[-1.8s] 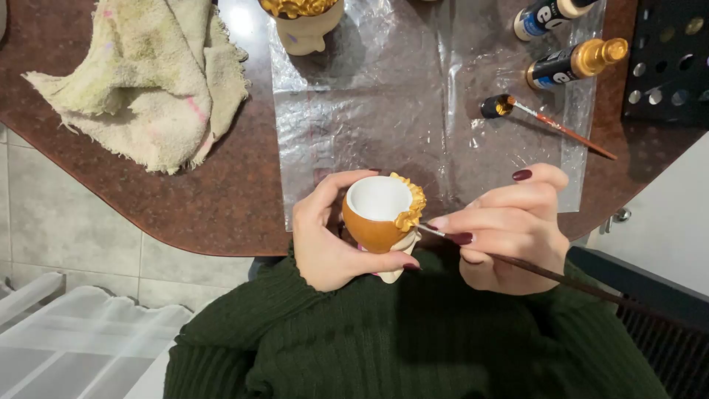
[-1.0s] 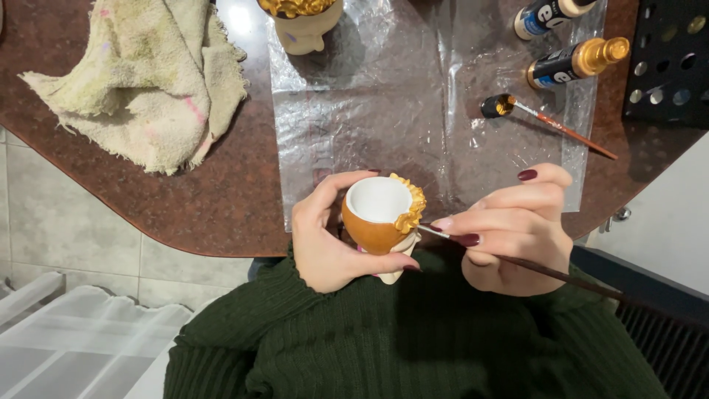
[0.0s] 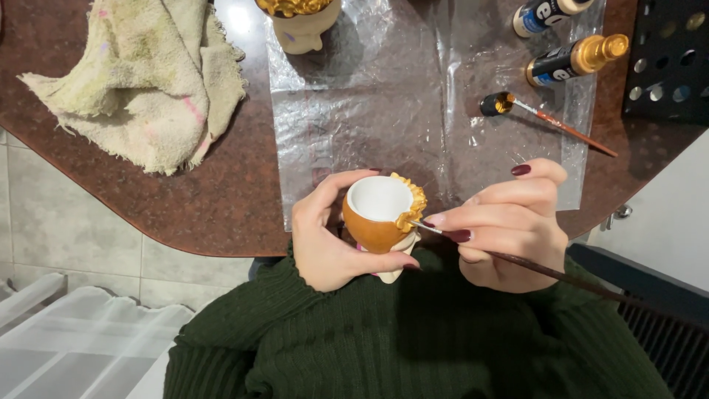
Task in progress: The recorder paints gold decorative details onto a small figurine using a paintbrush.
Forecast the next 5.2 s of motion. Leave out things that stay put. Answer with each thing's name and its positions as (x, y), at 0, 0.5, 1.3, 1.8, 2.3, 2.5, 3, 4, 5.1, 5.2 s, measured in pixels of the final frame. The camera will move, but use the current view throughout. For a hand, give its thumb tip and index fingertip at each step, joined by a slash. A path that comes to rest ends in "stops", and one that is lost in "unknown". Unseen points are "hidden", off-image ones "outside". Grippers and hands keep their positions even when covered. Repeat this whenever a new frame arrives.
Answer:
long thin dark red paintbrush: (543, 270) (539, 276) (542, 285) (545, 284) (543, 276) (555, 271) (554, 257) (555, 267) (537, 294) (539, 296)
right hand: (456, 250)/(467, 236) (455, 249)/(463, 242) (458, 241)/(467, 248) (455, 240)/(458, 248) (456, 247)/(468, 238) (470, 247)/(475, 241) (471, 240)/(480, 227) (471, 245)/(474, 245) (461, 247)/(462, 252) (460, 253)/(453, 248)

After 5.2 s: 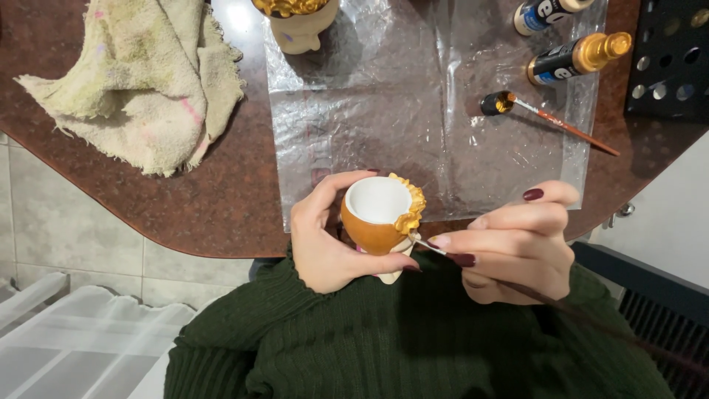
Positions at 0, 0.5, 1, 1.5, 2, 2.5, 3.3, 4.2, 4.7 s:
small brown-haired figurine pot with gold flower crown: (381, 226) (382, 226) (382, 227) (382, 227) (382, 227) (378, 226) (348, 262) (320, 257) (287, 263)
long thin dark red paintbrush: (539, 297) (545, 292) (547, 293) (539, 295) (539, 291) (608, 264) (657, 238) (668, 232) (623, 217)
left hand: (410, 260)/(374, 176) (408, 262)/(375, 176) (409, 261)/(375, 176) (410, 261)/(376, 176) (411, 262)/(374, 177) (404, 264)/(375, 176) (328, 305)/(364, 193) (274, 305)/(336, 184) (223, 308)/(367, 188)
right hand: (459, 253)/(452, 248) (460, 255)/(465, 258) (463, 257)/(461, 252) (456, 258)/(457, 257) (454, 252)/(461, 251) (567, 250)/(563, 232) (574, 212)/(578, 194) (590, 214)/(590, 198) (582, 208)/(591, 186)

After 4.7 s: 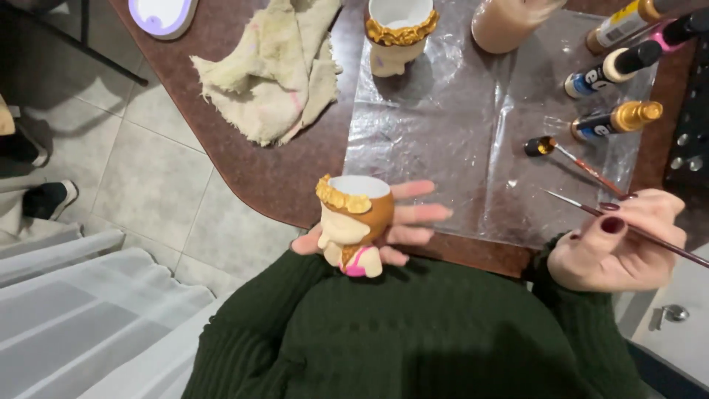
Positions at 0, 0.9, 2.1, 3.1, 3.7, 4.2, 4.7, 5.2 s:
small brown-haired figurine pot with gold flower crown: (353, 223) (468, 228) (466, 221) (457, 225) stops
long thin dark red paintbrush: (642, 233) outside (664, 244) (613, 258) (601, 298) (602, 298) (597, 294) (595, 296)
left hand: (295, 242)/(431, 183) (468, 268)/(491, 204) (467, 265)/(472, 176) (455, 267)/(470, 188) (455, 271)/(466, 188) stops
right hand: (608, 217)/(618, 210) outside (580, 225)/(588, 215) (514, 222)/(535, 219) (512, 235)/(529, 237) stops

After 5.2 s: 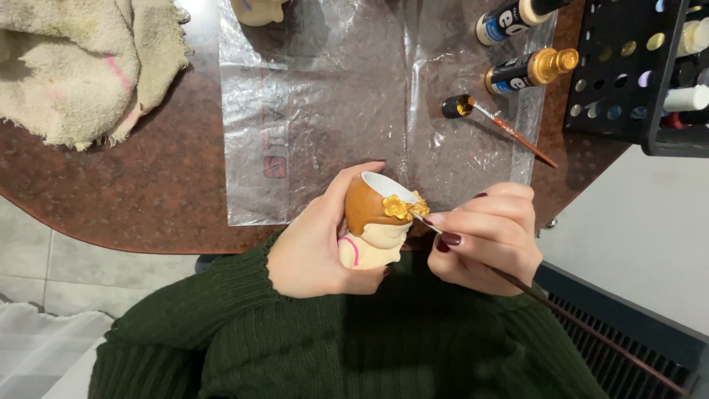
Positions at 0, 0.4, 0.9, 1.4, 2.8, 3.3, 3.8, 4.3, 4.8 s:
long thin dark red paintbrush: (538, 297) (544, 296) outside (699, 56) (561, 258) (568, 251) (560, 271) stops
left hand: (385, 281)/(380, 164) (385, 275)/(380, 165) (381, 275)/(380, 163) (379, 273)/(380, 162) (379, 267)/(378, 158) stops
right hand: (437, 222)/(464, 235) (437, 223)/(459, 233) (693, 51)/(678, 50) (649, 34)/(635, 37) (434, 224)/(443, 206) (446, 229)/(449, 208) (444, 229)/(458, 214) stops

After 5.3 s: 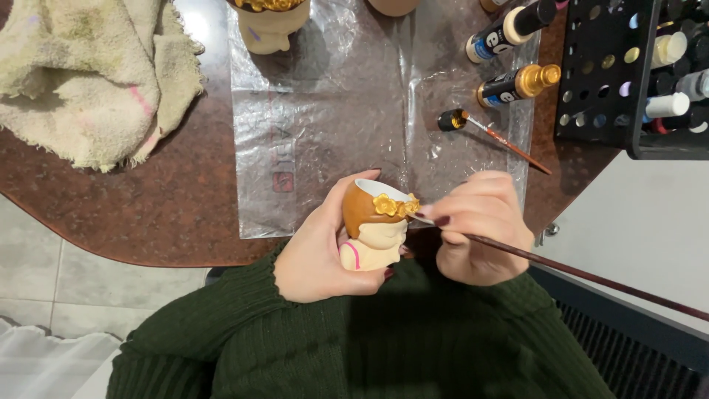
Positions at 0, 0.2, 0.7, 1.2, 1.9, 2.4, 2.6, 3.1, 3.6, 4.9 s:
long thin dark red paintbrush: (549, 263) (655, 229) outside (679, 79) (566, 252) (562, 230) (555, 230) (551, 235) (539, 290) (542, 289)
right hand: (444, 233)/(450, 219) (606, 187)/(599, 191) (623, 64)/(617, 71) (609, 73)/(608, 81) (469, 223)/(470, 214) (466, 217)/(464, 208) (460, 215)/(461, 206) (462, 216)/(463, 207) (453, 241)/(465, 224) (454, 238)/(471, 228)

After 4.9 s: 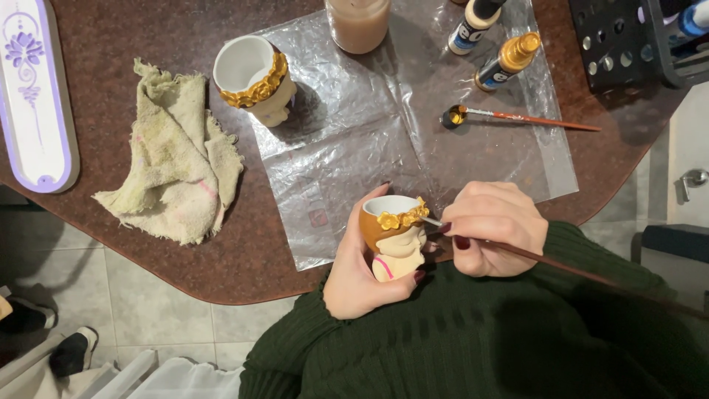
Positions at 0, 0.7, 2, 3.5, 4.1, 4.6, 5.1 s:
long thin dark red paintbrush: (554, 264) outside (568, 176) (552, 191) (558, 202) (560, 210) (559, 199)
left hand: (417, 277)/(386, 187) (413, 274)/(386, 184) (416, 272)/(379, 182) (421, 281)/(367, 183) stops
right hand: (448, 232)/(453, 219) (598, 14)/(584, 18) (482, 181)/(495, 172) (452, 203)/(482, 189) (460, 202)/(490, 188) (459, 205)/(494, 191) (457, 203)/(486, 189)

